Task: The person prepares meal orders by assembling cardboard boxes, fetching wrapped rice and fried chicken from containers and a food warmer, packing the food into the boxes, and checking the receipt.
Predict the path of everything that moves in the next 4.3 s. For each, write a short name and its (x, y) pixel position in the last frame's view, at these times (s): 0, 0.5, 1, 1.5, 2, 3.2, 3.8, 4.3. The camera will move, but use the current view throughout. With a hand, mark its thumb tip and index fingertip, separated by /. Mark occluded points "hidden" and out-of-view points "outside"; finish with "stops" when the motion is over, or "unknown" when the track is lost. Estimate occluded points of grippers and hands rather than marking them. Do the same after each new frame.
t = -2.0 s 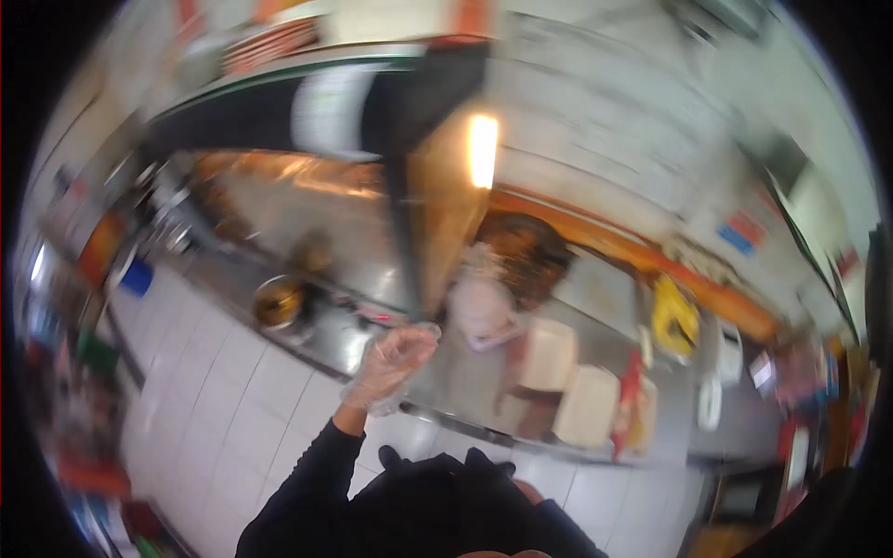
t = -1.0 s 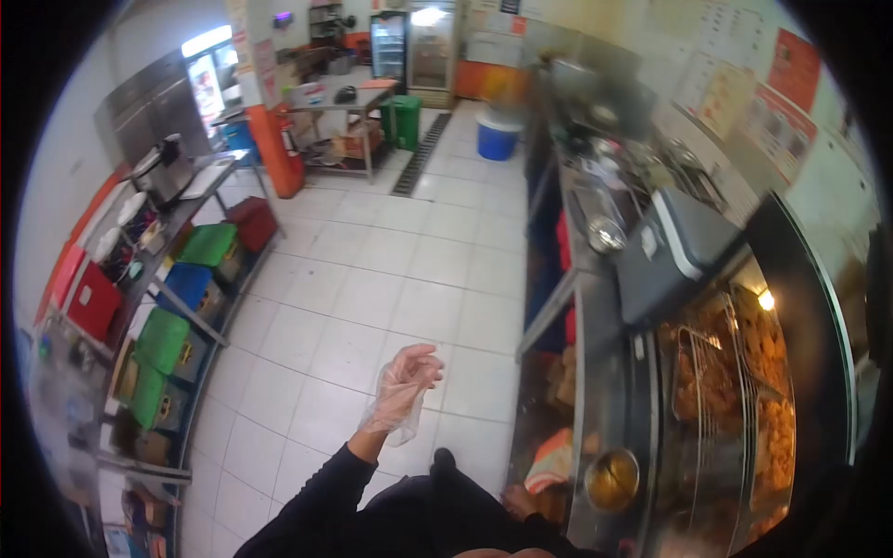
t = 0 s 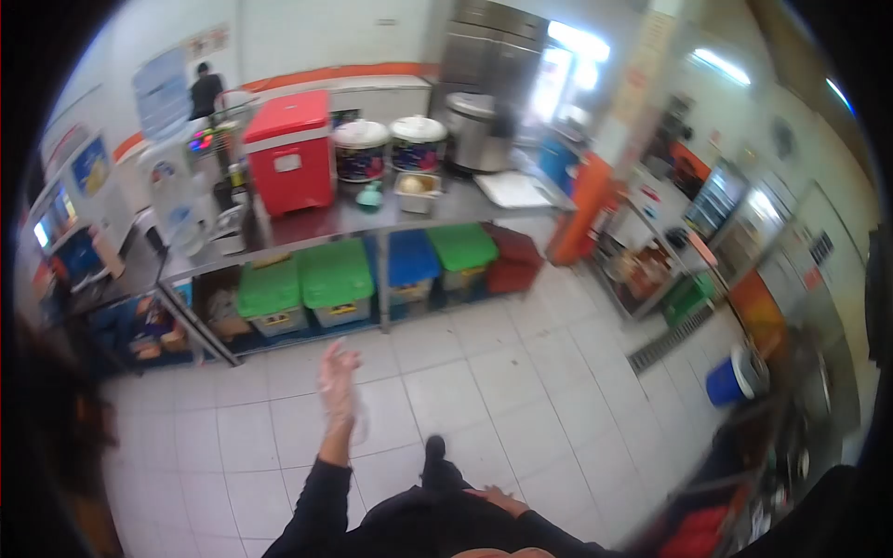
square steel food pan: (417, 191) (417, 191) (417, 191) (417, 191) (417, 191) (365, 186) (308, 211) (308, 210)
steel pan lid: hidden hidden (418, 165) (418, 165) (441, 160) (362, 177) (303, 209) (304, 208)
left hand: (348, 359)/(338, 345) (287, 271)/(274, 270) (238, 258)/(228, 264) (272, 206)/(263, 210) (391, 171)/(391, 176) (350, 163)/(343, 168) (281, 196)/(271, 204) (291, 125)/(285, 118)
right hand: (473, 503)/(468, 491) (415, 244)/(414, 232) (327, 136)/(332, 120) (449, 182)/(452, 186) (460, 167)/(461, 164) (377, 164)/(376, 168) (327, 152)/(333, 140) (322, 126)/(329, 114)

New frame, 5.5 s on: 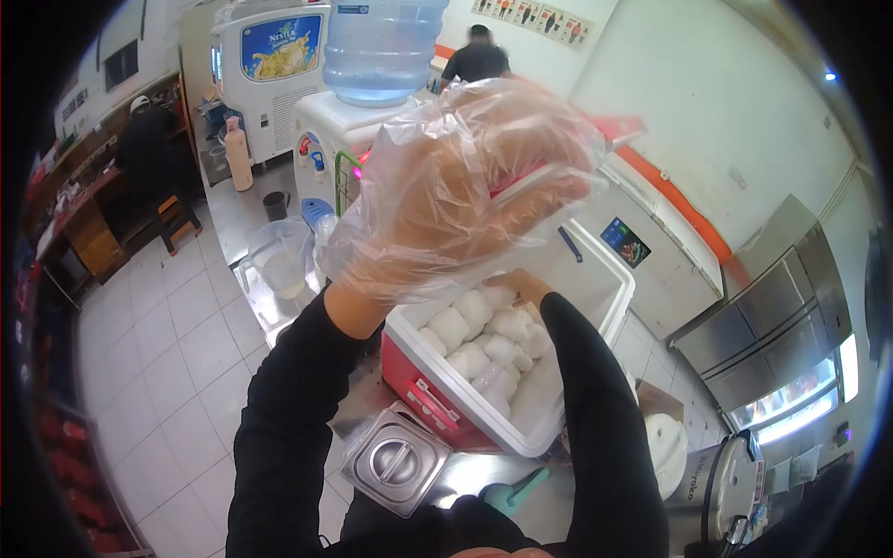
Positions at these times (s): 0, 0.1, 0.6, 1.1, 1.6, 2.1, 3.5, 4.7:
red cooler lid: (558, 151) (558, 150) (568, 159) (550, 140) (589, 334) (561, 414) hidden hidden
wrapped rice portion: hidden hidden (508, 320) (509, 330) (602, 535) outside hidden hidden
wrapped rice portion: hidden hidden hidden hidden (631, 545) outside hidden hidden
left hand: (571, 183)/(563, 158) (569, 184)/(563, 158) (581, 200)/(581, 175) (576, 163)/(566, 138) (584, 443)/(612, 437) (342, 517)/(321, 497) outside unknown
right hand: (489, 282)/(499, 285) (502, 287)/(502, 276) (497, 307)/(504, 307) (510, 331)/(505, 319) (650, 540)/(621, 529) outside unknown

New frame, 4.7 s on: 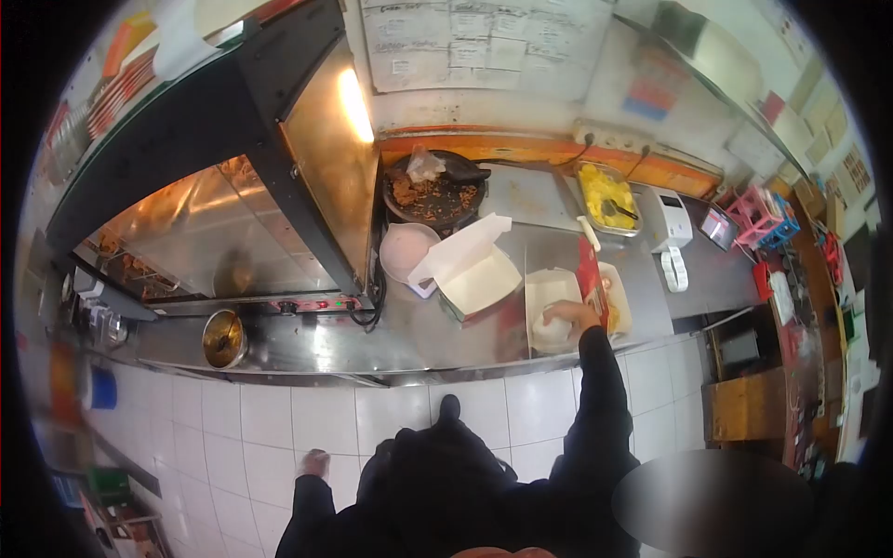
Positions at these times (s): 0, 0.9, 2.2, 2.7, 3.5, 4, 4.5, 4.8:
steel tray of fried chicken: hidden hidden (130, 276) (141, 288) (157, 291) stops
left hand: (328, 459)/(328, 460) (348, 435)/(349, 433) (143, 285)/(141, 289) (148, 309)/(152, 315) (145, 301)/(143, 303) (135, 293)/(139, 291) (125, 301)/(135, 291) (112, 307)/(122, 291)
right hand: (549, 319)/(547, 313) (442, 295)/(451, 276) (261, 340)/(267, 320) (228, 341)/(234, 322) (240, 357)/(245, 336) (246, 359)/(255, 339) (249, 356)/(257, 336) (256, 353)/(265, 332)

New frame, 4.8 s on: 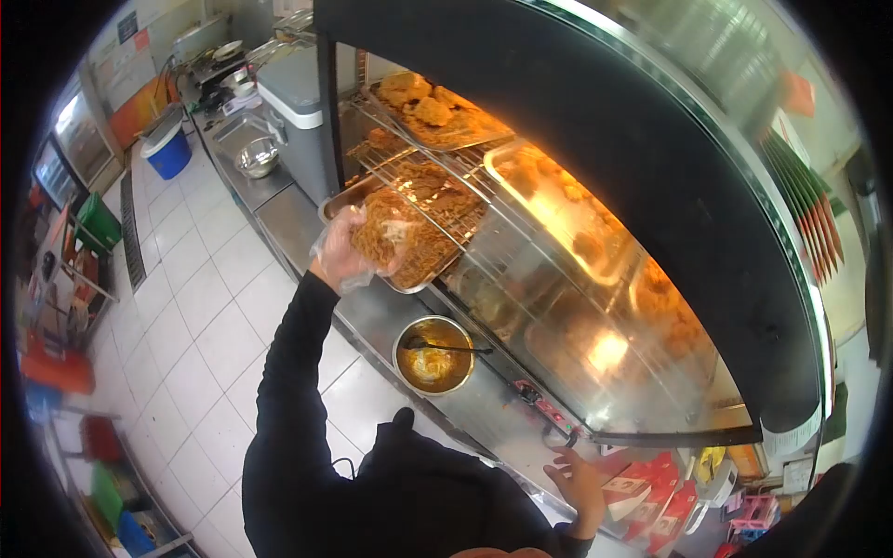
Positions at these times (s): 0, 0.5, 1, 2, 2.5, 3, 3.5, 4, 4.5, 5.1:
large fried chicken piece: (386, 232) (593, 452) (701, 518) (672, 503) stops
digital kitchen scale: (647, 449) (647, 449) (647, 449) (647, 449) (638, 445) (629, 442) (620, 438) (609, 446) (607, 444) (594, 448)
left hand: (362, 212)/(400, 211) (625, 441)/(622, 456) (706, 523)/(706, 522) (630, 477)/(626, 462) (356, 299)/(352, 287) (403, 220)/(392, 211) (390, 304)/(372, 278) (390, 378)/(368, 355) (401, 373)/(385, 351) (468, 314)/(448, 280)
right hand: (546, 470)/(558, 451) (599, 506)/(608, 492) outside/(633, 555) (604, 487)/(619, 467) (614, 446)/(613, 445) (619, 443)/(618, 439) (628, 443)/(643, 435) (604, 469)/(621, 461) (605, 468)/(613, 458) (596, 467)/(602, 462)

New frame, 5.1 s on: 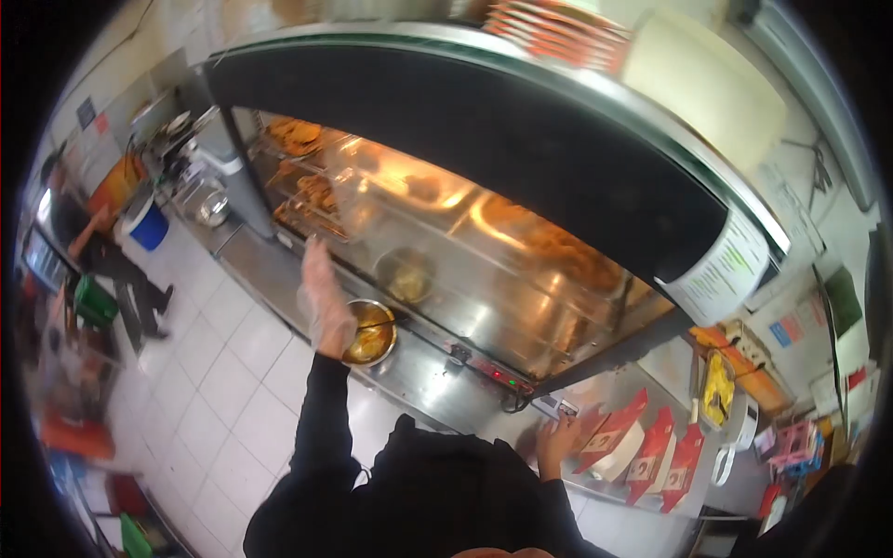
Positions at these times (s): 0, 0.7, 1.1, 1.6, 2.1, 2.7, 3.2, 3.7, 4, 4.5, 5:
handful of popcorn chicken: hidden hidden hidden hidden hidden (297, 145) (541, 418) (598, 375) (584, 374) stops
left hand: (317, 260)/(312, 245) (360, 143)/(367, 126) (411, 140)/(422, 130) (406, 131)/(417, 121) (388, 119)/(397, 109) (290, 153)/(304, 137) (558, 433)/(562, 426) (605, 398)/(610, 383) (569, 432)/(578, 420) (423, 335)/(421, 325) (352, 157)/(350, 145)
right hand: (552, 420)/(559, 414) (526, 411)/(528, 413) (519, 438)/(520, 439) (529, 430)/(530, 432) (537, 438)/(537, 441) (535, 431)/(537, 431) (548, 444)/(550, 444) (563, 471)/(561, 470) (558, 460)/(554, 457) (577, 423)/(583, 420) (561, 420)/(570, 415)

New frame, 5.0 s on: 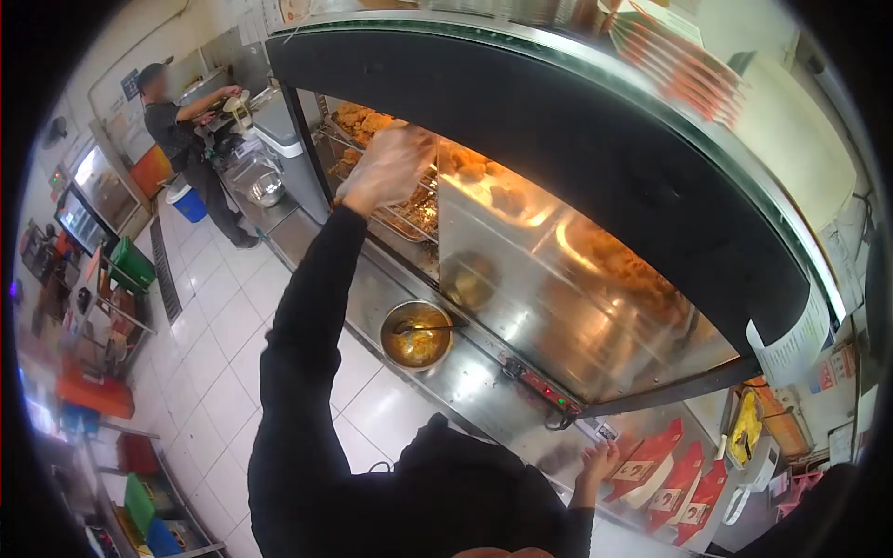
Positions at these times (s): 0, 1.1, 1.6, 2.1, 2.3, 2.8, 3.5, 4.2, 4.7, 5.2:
clear plastic bowl: (632, 401) (632, 401) (632, 401) (632, 401) (632, 401) (632, 401) (686, 433) (674, 471) (685, 421) (648, 417)
handful of popcorn chicken: (629, 401) (629, 401) (629, 401) (629, 401) (629, 401) (629, 401) (681, 431) (667, 469) (672, 468) (678, 466)
small popcorn chicken piece: hidden hidden (414, 148) (599, 414) (652, 416) hidden hidden hidden hidden hidden
left hand: (436, 158)/(433, 144) (464, 143)/(469, 133) (419, 142)/(424, 129) (591, 413)/(599, 412) (652, 427)/(658, 418) (568, 441)/(567, 441) (531, 413)/(532, 414) (541, 418)/(541, 417) (535, 401)/(535, 400) (492, 372)/(494, 370)
right hand: (602, 444)/(610, 440) (587, 442)/(591, 438) (590, 460)/(593, 458) (603, 452)/(602, 450) (604, 450)/(605, 446) (624, 447)/(625, 446) (687, 465)/(690, 453) (665, 494)/(692, 482) (672, 446)/(686, 444) (665, 420)/(691, 431)

